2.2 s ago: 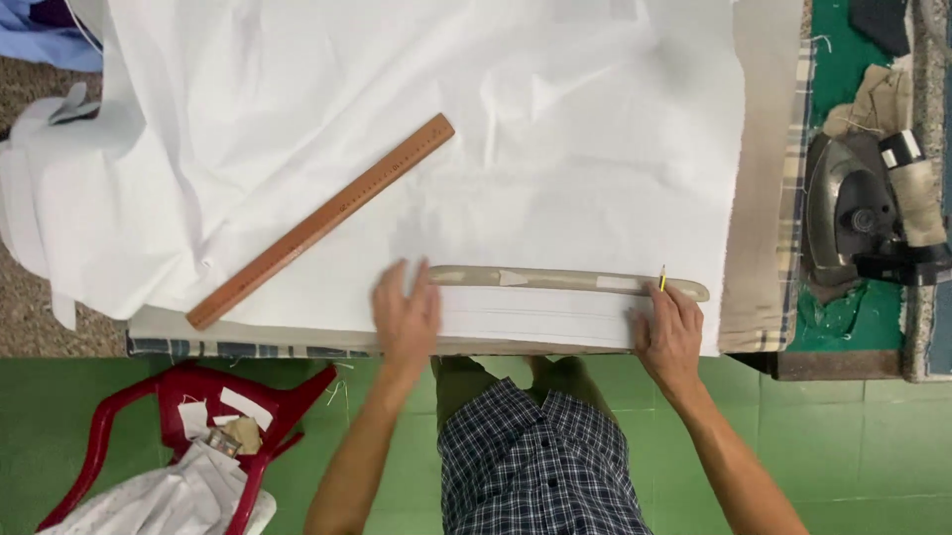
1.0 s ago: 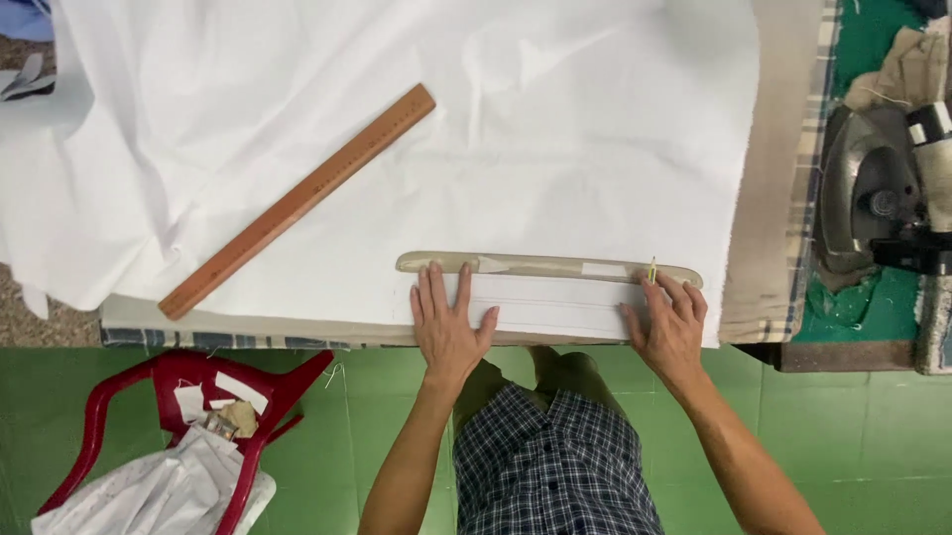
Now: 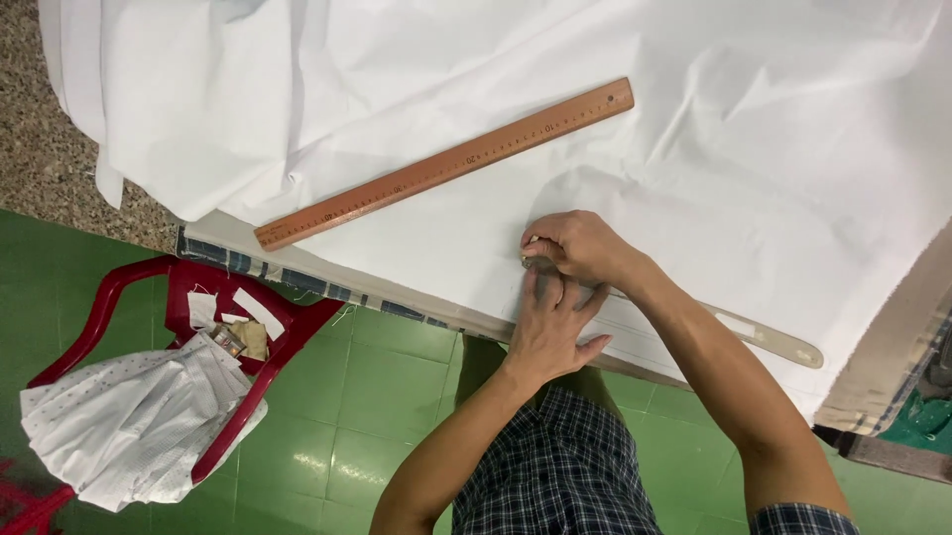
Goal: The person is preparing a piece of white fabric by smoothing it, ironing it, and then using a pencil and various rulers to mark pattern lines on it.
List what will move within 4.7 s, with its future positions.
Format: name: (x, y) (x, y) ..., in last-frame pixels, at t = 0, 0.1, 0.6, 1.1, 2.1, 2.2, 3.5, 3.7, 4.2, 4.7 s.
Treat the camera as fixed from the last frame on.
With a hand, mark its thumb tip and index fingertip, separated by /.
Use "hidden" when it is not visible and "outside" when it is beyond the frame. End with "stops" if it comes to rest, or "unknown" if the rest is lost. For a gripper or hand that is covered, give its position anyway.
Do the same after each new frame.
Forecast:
beige curved pattern template: (684, 303) (684, 303) (684, 303) (684, 303) (681, 310) (680, 309) (689, 286) (704, 290) stops
yellow pencil: (531, 245) (532, 246) (812, 357) (533, 287) (762, 383) (751, 385) (814, 319) (880, 322) (832, 289) (641, 257)
left hand: (607, 333)/(606, 285) (606, 333)/(607, 285) (580, 315)/(598, 282) (551, 259)/(589, 280) (620, 344)/(638, 314) (639, 355)/(650, 316) (682, 335)/(669, 278) (685, 339)/(682, 290) (714, 350)/(719, 302) (726, 354)/(718, 317)
right hand: (522, 250)/(525, 249) (524, 251)/(529, 250) (792, 364)/(791, 348) (527, 287)/(528, 276) (763, 388)/(772, 388) (756, 389)/(766, 390) (788, 336)/(801, 324) (860, 342)/(864, 329) (842, 297)/(845, 287) (656, 261)/(645, 260)

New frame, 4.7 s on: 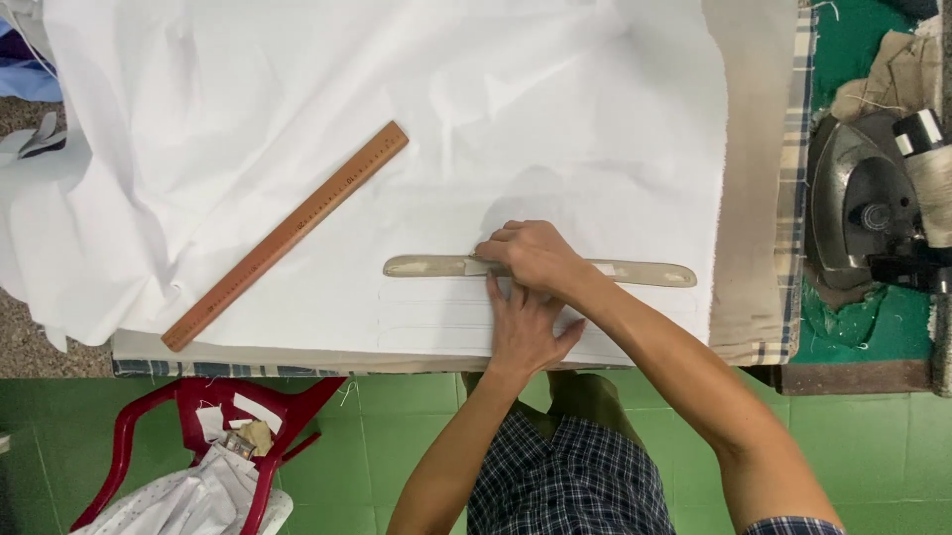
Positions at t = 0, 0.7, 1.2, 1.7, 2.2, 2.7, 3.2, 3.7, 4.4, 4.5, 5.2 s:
brown wooden ruler: (286, 235) (286, 235) (286, 235) (286, 235) (286, 235) (286, 235) (278, 252) (187, 276) (222, 258) (221, 258) (206, 247)
yellow pencil: (479, 256) (605, 277) (699, 292) (530, 312) (634, 305) (751, 296) (493, 263) (438, 245) (399, 285) (397, 287) (469, 307)
left hand: (585, 320)/(569, 288) (660, 322)/(653, 286) (645, 313)/(668, 284) (597, 269)/(666, 278) (609, 256)/(664, 281) (571, 268)/(607, 255) (333, 213)/(325, 191) (305, 281)/(316, 261) (321, 271)/(336, 252) (321, 271)/(336, 251) (310, 242)/(326, 222)
right hand: (492, 255)/(487, 257) (650, 262)/(648, 274) (705, 300)/(704, 308) (522, 309)/(521, 311) (525, 296)/(531, 300) (748, 305)/(744, 292) (487, 281)/(487, 268) (404, 267)/(429, 248) (400, 300)/(405, 284) (396, 302)/(394, 287) (473, 324)/(464, 311)

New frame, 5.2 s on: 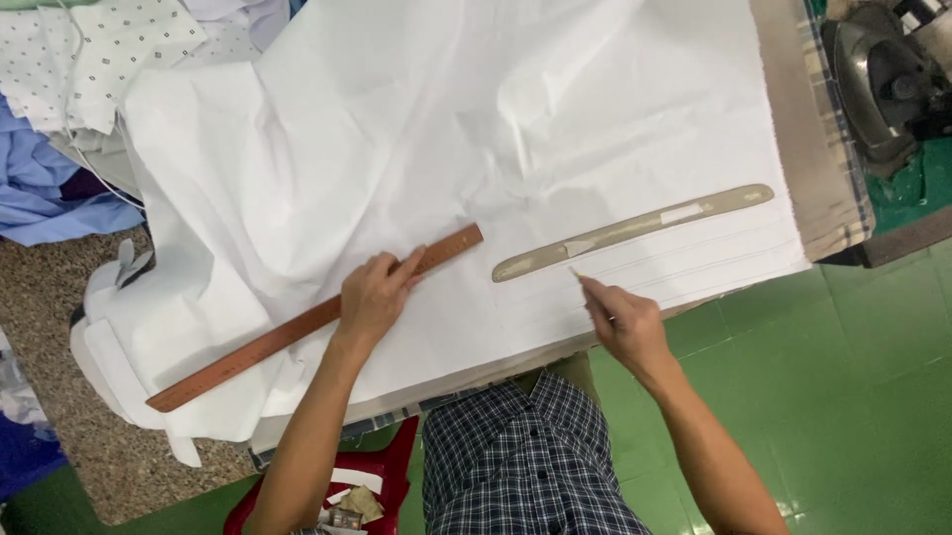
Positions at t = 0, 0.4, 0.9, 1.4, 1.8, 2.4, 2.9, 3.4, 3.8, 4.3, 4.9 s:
beige curved pattern template: (632, 227) (631, 230) (627, 226) (626, 227) (622, 227) (622, 227) (622, 227) (622, 227) (622, 227) (599, 191) (512, 193)
brown wooden ruler: (318, 315) (314, 277) stops
yellow pencil: (583, 282) (720, 200) (707, 199) (706, 194) (556, 229) (480, 268) (657, 212) (507, 290) (572, 262) (640, 246) (637, 241)
left hand: (414, 277)/(424, 253) (519, 283)/(513, 264) (587, 281)/(542, 259) (587, 283)/(547, 256) (585, 277)/(548, 253) (583, 284)/(553, 254) (571, 286)/(553, 253) (508, 261)/(557, 251) (510, 261)/(557, 245) (525, 262)/(511, 259) (538, 296)/(506, 268)
right hand: (592, 296)/(581, 287) (703, 237)/(712, 209) (699, 238)/(705, 210) (711, 217)/(704, 203) (558, 230)/(551, 225) (474, 272)/(477, 267) (654, 211)/(652, 213) (510, 295)/(503, 289) (578, 269)/(572, 259) (642, 252)/(641, 241) (631, 244)/(629, 239)

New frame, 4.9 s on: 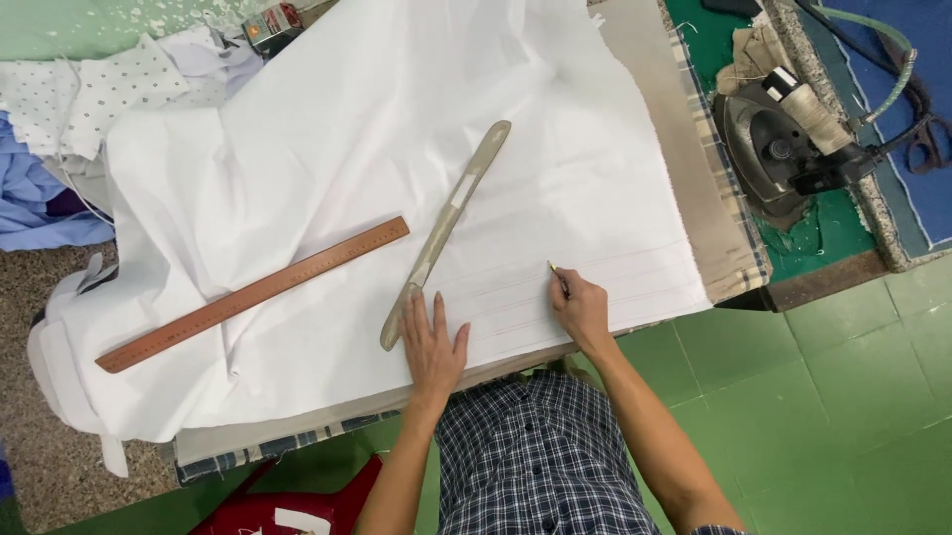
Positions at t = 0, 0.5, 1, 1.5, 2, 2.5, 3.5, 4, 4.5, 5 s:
beige curved pattern template: (443, 229) (443, 229) (443, 229) (443, 229) (443, 229) (443, 229) (451, 222) (476, 257) (509, 280) (509, 280)
yellow pencil: (559, 278) (571, 293) (573, 292) (571, 318) (589, 320) (586, 335) (623, 305) (678, 258) (610, 255) (631, 275)
large white fabric sheet: (384, 204) (384, 204) (384, 204) (384, 204) (384, 204) (384, 204) (384, 204) (384, 204) (399, 198) (404, 232)
left hand: (466, 324)/(437, 295) (471, 321)/(443, 293) (469, 322)/(444, 294) (469, 321)/(444, 293) (468, 322)/(444, 294) (468, 322)/(445, 293) (445, 294)/(421, 273) (420, 337)/(427, 324) (435, 263)/(421, 251) (394, 346)/(352, 332)
right hand: (553, 280)/(553, 276) (566, 295)/(566, 287) (572, 298)/(572, 293) (571, 321)/(571, 315) (585, 321)/(585, 316) (586, 341)/(585, 336) (620, 324)/(615, 312) (686, 266)/(684, 256) (614, 256)/(614, 236) (636, 276)/(627, 254)

